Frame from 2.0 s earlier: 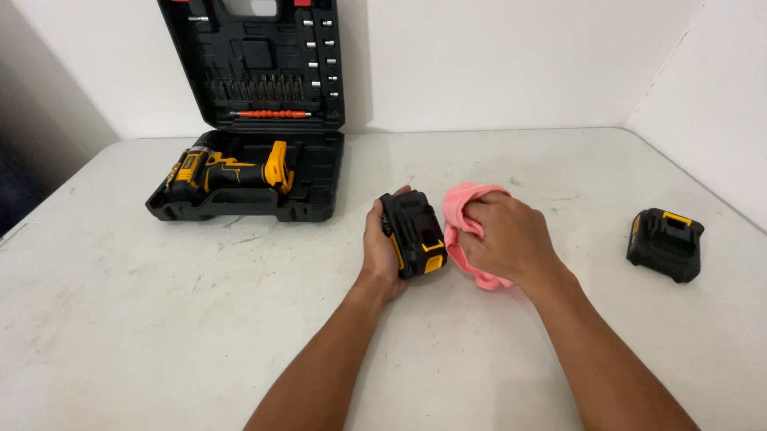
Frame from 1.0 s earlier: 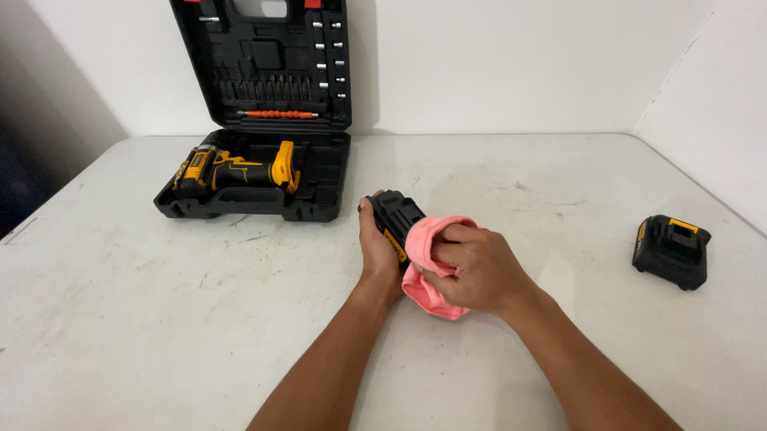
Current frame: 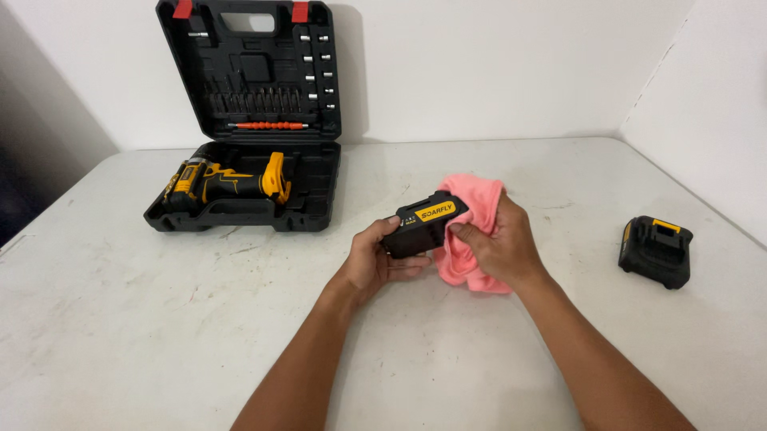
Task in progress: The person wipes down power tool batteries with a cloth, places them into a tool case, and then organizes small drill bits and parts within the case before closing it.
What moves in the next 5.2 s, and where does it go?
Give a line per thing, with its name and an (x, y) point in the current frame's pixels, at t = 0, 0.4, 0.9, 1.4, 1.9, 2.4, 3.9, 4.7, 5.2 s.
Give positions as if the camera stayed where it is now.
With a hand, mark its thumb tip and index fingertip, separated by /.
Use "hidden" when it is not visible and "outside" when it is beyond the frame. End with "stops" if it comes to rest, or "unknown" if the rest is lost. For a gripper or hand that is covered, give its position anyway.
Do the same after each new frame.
black and yellow battery pack: (423, 224) (418, 236) (414, 226) (422, 225) (390, 210) (418, 232) (427, 233) (419, 241) (433, 245)
pink cloth: (471, 225) (450, 222) (447, 216) (454, 205) (421, 233) (461, 226) (462, 222) (449, 233) (465, 226)
left hand: (392, 217)/(423, 230) (404, 210)/(447, 230) (397, 203)/(432, 224) (414, 213)/(408, 222) (379, 191)/(410, 198) (416, 222)/(434, 229) (421, 255)/(424, 207) (423, 260)/(418, 214) (417, 263)/(428, 218)
right hand: (454, 224)/(460, 199) (447, 235)/(440, 215) (450, 232)/(435, 206) (453, 221)/(441, 197) (425, 265)/(405, 255) (434, 217)/(440, 198) (467, 227)/(444, 200) (457, 246)/(441, 223) (469, 231)/(455, 224)

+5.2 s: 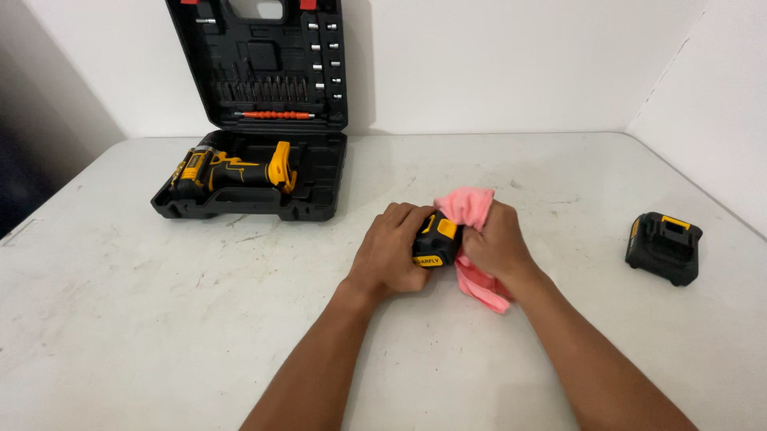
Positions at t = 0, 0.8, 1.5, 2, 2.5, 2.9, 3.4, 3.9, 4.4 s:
black and yellow battery pack: (437, 239) (409, 212) (400, 207) (398, 198) (386, 208) (378, 208) (361, 193) (338, 131) (323, 128)
pink cloth: (470, 221) (456, 215) (440, 206) (474, 225) (496, 216) stops
left hand: (421, 258)/(433, 213) (421, 240)/(411, 194) (427, 216)/(405, 187) (411, 217)/(400, 188) (400, 206)/(397, 195) (389, 197)/(376, 180) (369, 178)/(368, 172) (335, 162)/(309, 139) (360, 228)/(361, 209)
right hand: (474, 226)/(460, 220) (467, 237)/(448, 213) (436, 228)/(430, 198) (491, 198)/(515, 213) (448, 219)/(443, 216) (433, 244)/(413, 224) (388, 238)/(381, 181) (362, 133)/(368, 106) (339, 103)/(338, 100)

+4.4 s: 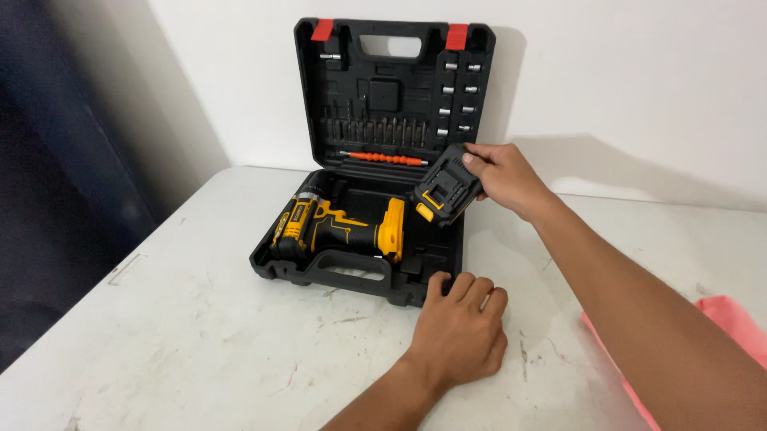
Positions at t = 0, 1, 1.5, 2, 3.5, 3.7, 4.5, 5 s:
black and yellow battery pack: (448, 187) (430, 213) (428, 215) (430, 220) (435, 224) stops
pink cloth: (725, 329) (725, 329) (725, 329) (725, 329) (725, 329) (725, 329) (725, 329) (667, 335)
left hand: (495, 327)/(498, 301) (489, 340)/(491, 315) (487, 340)/(486, 319) (487, 340)/(484, 322) (510, 335)/(518, 322) (509, 341)/(521, 326) (626, 359)/(627, 339) (578, 336)/(601, 360)
right hand: (466, 155)/(459, 149) (425, 179)/(422, 181) (430, 182)/(435, 190) (426, 186)/(431, 192) outside outside (635, 413)/(654, 325) (652, 373)/(678, 326)

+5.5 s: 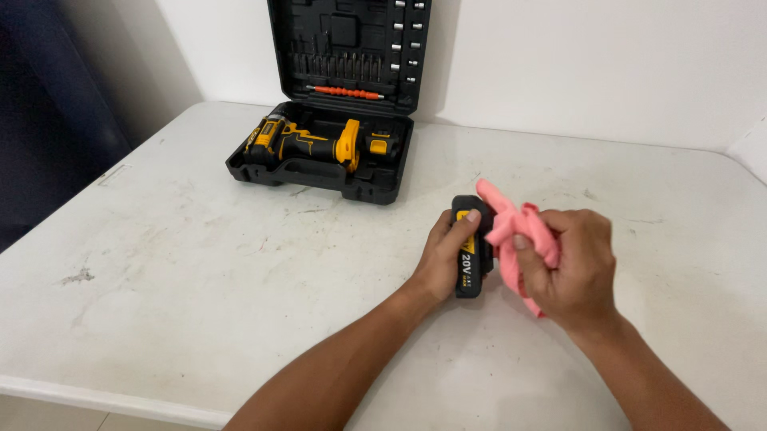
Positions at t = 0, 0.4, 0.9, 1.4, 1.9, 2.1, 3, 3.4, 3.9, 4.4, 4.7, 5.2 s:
black and yellow battery pack: (472, 245) (435, 217) (446, 218) (466, 235) (456, 228) (453, 228) (454, 232) (430, 220) (446, 217) (463, 218) (454, 223) (450, 233)
pink cloth: (520, 239) (479, 273) (545, 222) (511, 282) (624, 253) (639, 267) (482, 241) (479, 270) (482, 291) (505, 288) (503, 296) (508, 310)
left hand: (474, 212)/(481, 222) (420, 178)/(435, 186) (422, 179)/(465, 205) (449, 194)/(501, 216) (437, 190)/(482, 204) (431, 187)/(477, 202) (441, 194)/(460, 202) (408, 183)/(434, 194) (459, 182)/(434, 195) (438, 188)/(443, 179) (393, 180)/(444, 170) (409, 181)/(447, 181)
right hand: (514, 232)/(531, 227) (461, 300)/(462, 293) (613, 196)/(565, 192) (513, 260)/(522, 248) (672, 196)/(644, 177) (661, 200)/(639, 189) (473, 258)/(474, 246) (487, 260)/(488, 256) (474, 274)/(471, 256) (514, 236)/(512, 206) (501, 247)/(501, 225) (499, 249)/(499, 224)

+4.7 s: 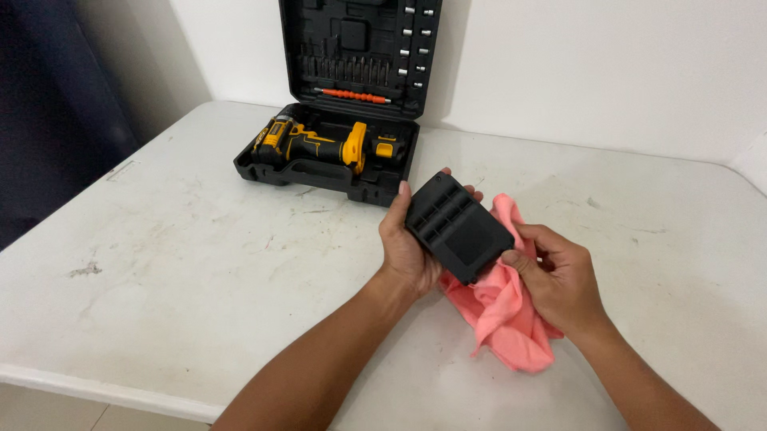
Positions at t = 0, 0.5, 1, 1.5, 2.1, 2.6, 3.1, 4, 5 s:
black and yellow battery pack: (458, 227) (453, 237) (450, 234) (460, 236) (463, 243) (475, 224) (476, 221) (466, 239) (467, 240)
pink cloth: (503, 302) (508, 316) (493, 318) (493, 322) (498, 323) (483, 332) (484, 330) (494, 322) (498, 320)
left hand: (398, 183)/(449, 175) (414, 185)/(451, 186) (424, 185)/(450, 189) (438, 187)/(469, 193) (449, 193)/(480, 199) (456, 190)/(485, 201) (457, 190)/(484, 205) (450, 187)/(481, 201) (460, 187)/(484, 208)
right hand: (504, 253)/(504, 231) (502, 255)/(503, 229) (472, 268)/(466, 242) (473, 261)/(469, 249) (477, 258)/(471, 245) (466, 260)/(465, 250) (471, 249)/(471, 245) (484, 251)/(479, 237) (481, 240)/(473, 236)

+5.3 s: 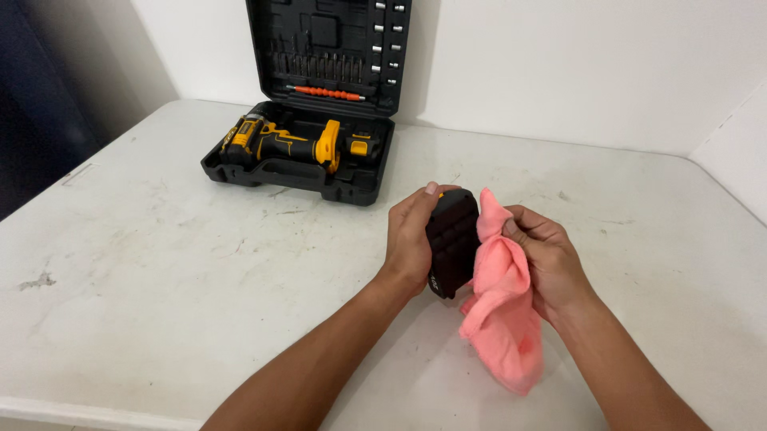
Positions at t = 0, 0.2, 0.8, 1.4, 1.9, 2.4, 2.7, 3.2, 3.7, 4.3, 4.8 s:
pink cloth: (503, 299) (501, 301) (479, 312) (484, 317) (506, 306) (482, 309) (491, 305) (513, 303) (504, 306) (500, 310) (492, 317)
left hand: (432, 184)/(462, 194) (428, 186)/(458, 194) (447, 193)/(472, 203) (449, 197)/(468, 209) (431, 192)/(464, 203) (442, 197)/(468, 205) (439, 194)/(469, 202) (433, 193)/(465, 199) (417, 187)/(451, 189) (422, 199)/(452, 193) (423, 201)/(453, 195)
right hand: (507, 221)/(490, 220) (506, 223)/(488, 222) (484, 231)/(477, 229) (479, 246)/(468, 237) (508, 223)/(493, 220) (486, 227)/(481, 227) (492, 222)/(487, 220) (520, 221)/(503, 226) (505, 225)/(494, 220) (484, 237)/(478, 232) (471, 244)/(465, 239)

